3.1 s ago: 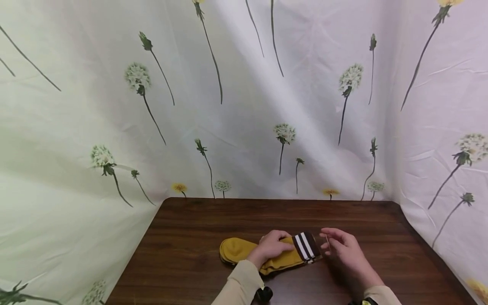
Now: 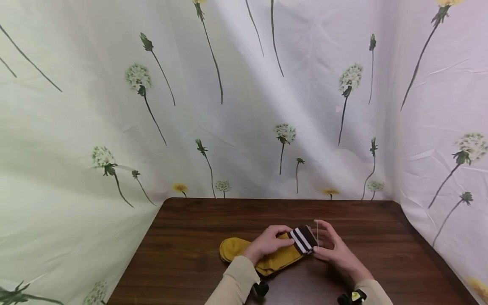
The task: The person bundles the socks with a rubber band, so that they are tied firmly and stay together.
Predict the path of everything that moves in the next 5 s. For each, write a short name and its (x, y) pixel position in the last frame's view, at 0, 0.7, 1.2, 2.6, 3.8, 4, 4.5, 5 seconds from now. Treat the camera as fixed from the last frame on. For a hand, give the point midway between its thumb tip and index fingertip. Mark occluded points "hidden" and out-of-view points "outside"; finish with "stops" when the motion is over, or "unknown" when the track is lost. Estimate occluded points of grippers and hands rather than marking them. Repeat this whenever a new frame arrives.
thin rubber band: (317, 235) (311, 230) (302, 233) (299, 241) hidden hidden hidden (298, 232)
left hand: (285, 238) (284, 237) (286, 240) (284, 240) (283, 232) (289, 232) (292, 235) (277, 228)
right hand: (304, 233) (297, 227) (290, 233) (283, 242) (299, 237) (299, 237) (301, 229) (292, 223)

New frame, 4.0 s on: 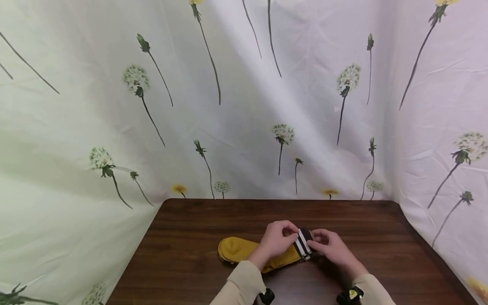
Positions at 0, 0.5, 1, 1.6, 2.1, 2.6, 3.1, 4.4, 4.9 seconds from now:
yellow socks with striped cuffs: (270, 258) (269, 258) (265, 257) (261, 258) stops
thin rubber band: hidden hidden (296, 232) hidden hidden hidden hidden (292, 236) (282, 241)
left hand: (288, 233) (291, 235) (275, 229) (262, 236) (259, 242) stops
right hand: (298, 238) (300, 230) (291, 224) (271, 228) (272, 235) (279, 251) (277, 256) (275, 230) (266, 237)

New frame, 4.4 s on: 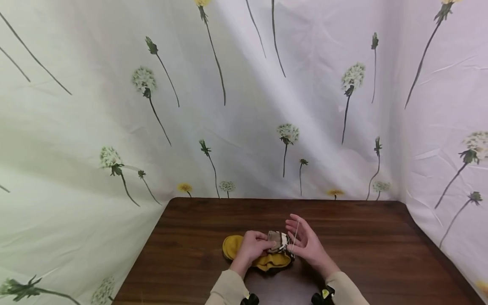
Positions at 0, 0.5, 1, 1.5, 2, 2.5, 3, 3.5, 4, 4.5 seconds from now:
yellow socks with striped cuffs: (264, 258) (264, 258) (263, 259) (265, 258) (265, 257) (267, 257) (267, 253) (268, 252) (273, 254) (275, 253)
thin rubber band: (296, 235) (286, 239) (285, 242) (287, 240) (289, 241) (292, 241) (295, 242) (299, 244) (302, 242) (307, 243)
left hand: (264, 241) (264, 241) (265, 241) (269, 239) (277, 237) (280, 235) (284, 240) (287, 241) (273, 238) (270, 238)
right hand: (279, 228) (270, 236) (268, 242) (270, 241) (272, 242) (276, 242) (278, 243) (283, 247) (286, 245) (291, 242)

